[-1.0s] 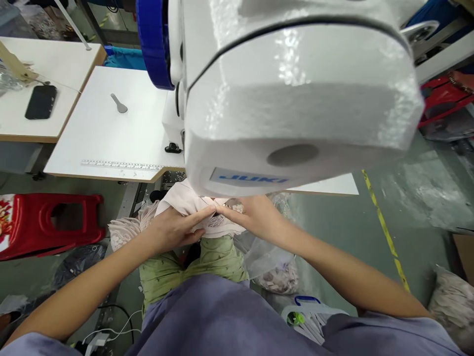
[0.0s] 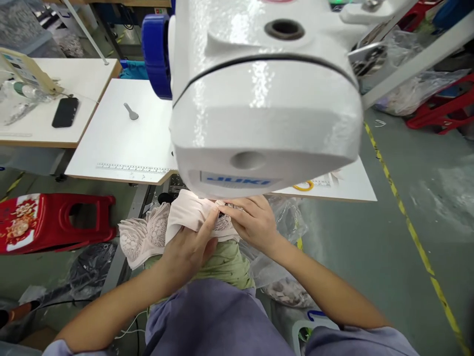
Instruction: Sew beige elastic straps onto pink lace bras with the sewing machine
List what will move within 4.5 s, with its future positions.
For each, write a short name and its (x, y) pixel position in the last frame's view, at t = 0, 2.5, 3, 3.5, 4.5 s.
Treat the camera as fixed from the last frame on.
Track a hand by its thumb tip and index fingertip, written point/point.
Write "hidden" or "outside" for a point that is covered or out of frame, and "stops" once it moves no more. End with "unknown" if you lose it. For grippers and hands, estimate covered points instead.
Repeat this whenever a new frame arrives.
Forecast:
pink lace bra: (201, 218) (205, 216) (206, 216) (236, 258) (213, 251)
left hand: (211, 234)/(216, 207) (213, 225)/(215, 202) (220, 231)/(199, 199) (220, 282)/(229, 267) (209, 251)/(212, 262)

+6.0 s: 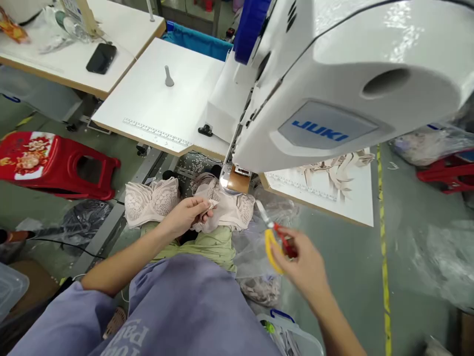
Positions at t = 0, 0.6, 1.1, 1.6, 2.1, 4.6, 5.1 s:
pink lace bra: (222, 209) (220, 211) (218, 208) (216, 209) (219, 207) (219, 186) (219, 186)
red and yellow scissors: (274, 235) (236, 234) (231, 233) (229, 229) (292, 194) hidden hidden
left hand: (213, 202)/(211, 212) (211, 210)/(211, 220) (212, 202)/(205, 213) (211, 204)/(207, 215) (212, 201)/(206, 216) (226, 207)/(231, 179) (226, 205)/(233, 180)
right hand: (274, 240)/(279, 229) (240, 244)/(239, 232) (234, 247)/(235, 227) (232, 238)/(231, 225) (289, 204)/(295, 196) unknown

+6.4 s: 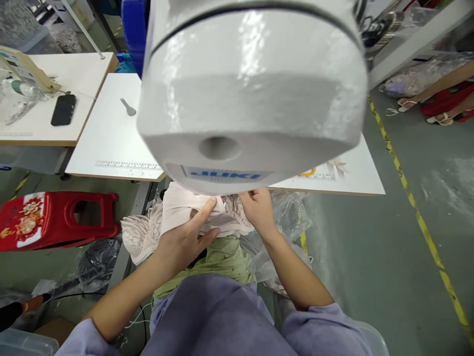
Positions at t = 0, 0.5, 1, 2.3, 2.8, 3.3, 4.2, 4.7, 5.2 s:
pink lace bra: (201, 213) (199, 210) (225, 239) (224, 264) (232, 298) (240, 218) (223, 209) stops
pink lace bra: (141, 234) (141, 234) (141, 234) (141, 234) (141, 234) (141, 234) (156, 272) (266, 291) (239, 266)
left hand: (213, 230)/(211, 200) (213, 230)/(192, 191) unknown
right hand: (236, 182)/(233, 181) (231, 193)/(231, 187) (240, 237)/(239, 244) (240, 269)/(236, 272) (251, 313)/(235, 296) (294, 221)/(303, 208) (187, 281)/(184, 253) (278, 236)/(279, 230) (342, 129)/(345, 128)

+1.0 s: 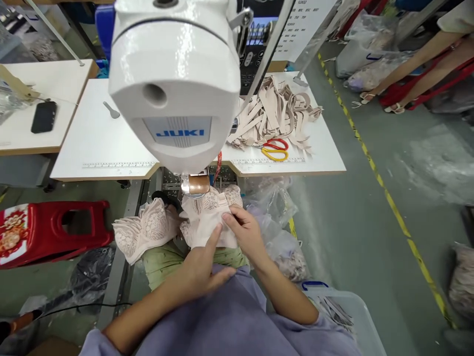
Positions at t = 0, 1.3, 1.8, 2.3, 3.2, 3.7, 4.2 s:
pink lace bra: (213, 223) (213, 244) (223, 276) (228, 207) (213, 202) stops
pink lace bra: (145, 229) (145, 229) (145, 229) (145, 229) (152, 259) (246, 256) (222, 240)
right hand: (222, 214)/(222, 222) (223, 239)/(219, 242) (232, 270)/(220, 264) (272, 201)/(280, 190) (180, 266)/(176, 241) (253, 209)/(255, 205) (304, 118)/(307, 117)

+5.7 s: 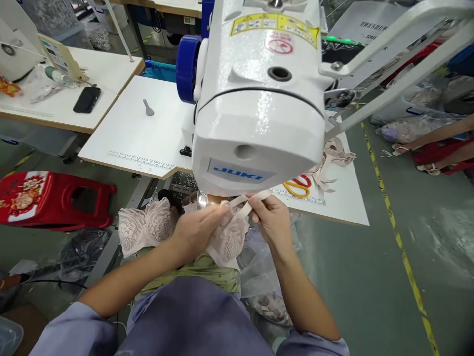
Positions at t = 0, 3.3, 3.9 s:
pink lace bra: (226, 235) (213, 228) (214, 227)
left hand: (222, 223)/(233, 213) (209, 208)/(215, 205) (210, 212)/(215, 209)

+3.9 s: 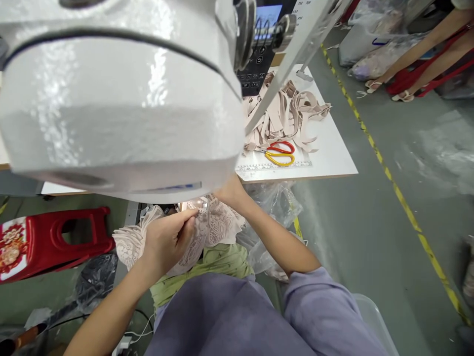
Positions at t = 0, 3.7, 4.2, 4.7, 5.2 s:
pink lace bra: (204, 229) (194, 234) (180, 268) (191, 278) (204, 270)
beige elastic strap: hidden hidden (216, 292) (228, 288) (246, 240)
left hand: (190, 219)/(196, 212) (192, 214)/(179, 193) (169, 243)/(171, 254) (195, 253)/(194, 264) (189, 260)/(187, 267)

